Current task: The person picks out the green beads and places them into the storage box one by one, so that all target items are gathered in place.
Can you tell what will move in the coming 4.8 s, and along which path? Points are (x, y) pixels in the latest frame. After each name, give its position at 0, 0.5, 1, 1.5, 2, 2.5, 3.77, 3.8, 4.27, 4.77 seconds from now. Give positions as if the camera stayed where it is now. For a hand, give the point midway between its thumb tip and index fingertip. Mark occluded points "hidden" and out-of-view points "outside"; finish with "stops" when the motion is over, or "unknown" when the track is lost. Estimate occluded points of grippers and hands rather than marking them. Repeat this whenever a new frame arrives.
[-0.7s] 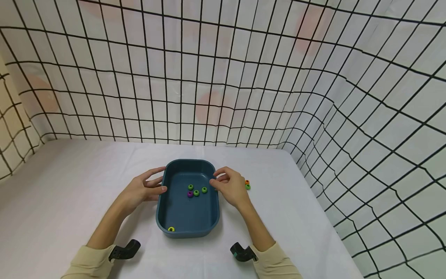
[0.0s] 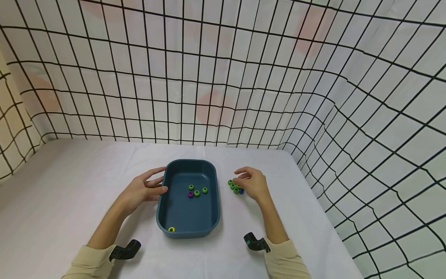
blue bead: (241, 191) (241, 191) (241, 191) (241, 191) (241, 191) (240, 186) (221, 178) (221, 177) (216, 179) (214, 181)
right hand: (237, 176) (245, 186) (244, 191) (244, 193) (244, 193) (243, 187) (222, 179) (222, 179) (218, 181) (215, 183)

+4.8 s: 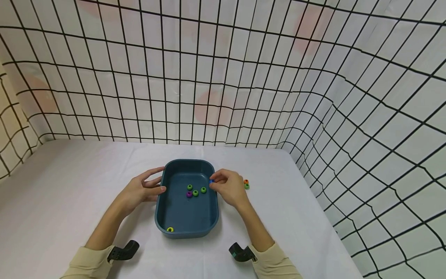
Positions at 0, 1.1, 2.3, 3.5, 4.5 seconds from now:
blue bead: (213, 181) (181, 230) stops
right hand: (213, 182) (213, 184) (217, 180) (240, 182) (236, 191)

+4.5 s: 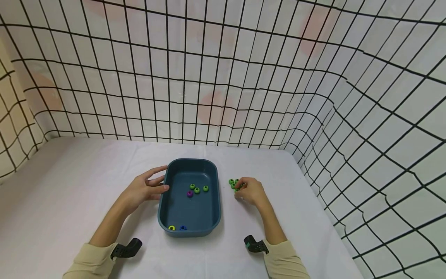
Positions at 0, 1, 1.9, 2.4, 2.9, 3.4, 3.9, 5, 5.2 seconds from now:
green bead: (237, 190) (235, 186) (222, 179) (209, 185) (213, 185) stops
right hand: (239, 192) (238, 186) (223, 181) (212, 185) stops

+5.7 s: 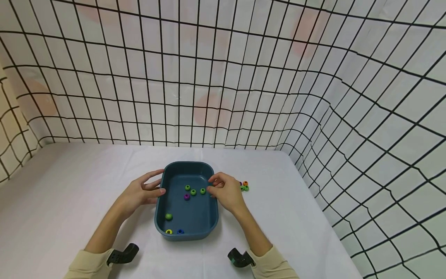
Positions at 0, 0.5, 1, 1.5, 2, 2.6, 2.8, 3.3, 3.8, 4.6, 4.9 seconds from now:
right hand: (212, 185) (212, 183) (221, 178) (232, 175) (240, 175) (250, 181) (249, 185) stops

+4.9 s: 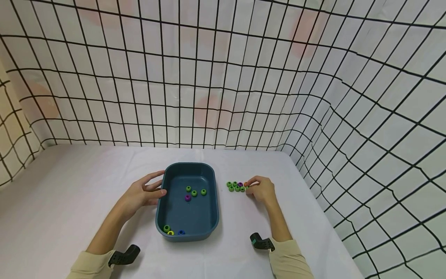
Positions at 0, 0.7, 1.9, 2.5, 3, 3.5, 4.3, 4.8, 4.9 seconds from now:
green bead: (247, 188) (237, 178) (212, 184) (210, 185) (210, 186) (210, 187) (168, 222) stops
right hand: (250, 188) (238, 179) (213, 184) (211, 186) (212, 187) (211, 188) (212, 187) (219, 180) (222, 179)

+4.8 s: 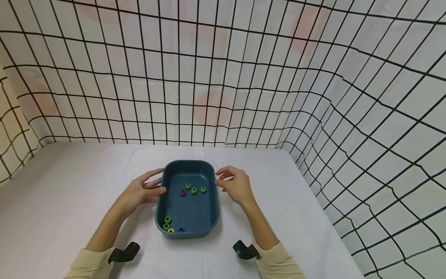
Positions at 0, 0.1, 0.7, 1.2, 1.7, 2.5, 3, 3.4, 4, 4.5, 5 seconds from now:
green bead: (242, 186) (242, 186) (242, 186) (242, 186) (242, 187) (242, 187) (241, 185) (234, 181) (221, 178) (213, 182) (211, 184)
right hand: (219, 178) (222, 177) (239, 176) (244, 182) (245, 186) (245, 188) (243, 186) (237, 181) (223, 179) (216, 182) (213, 185)

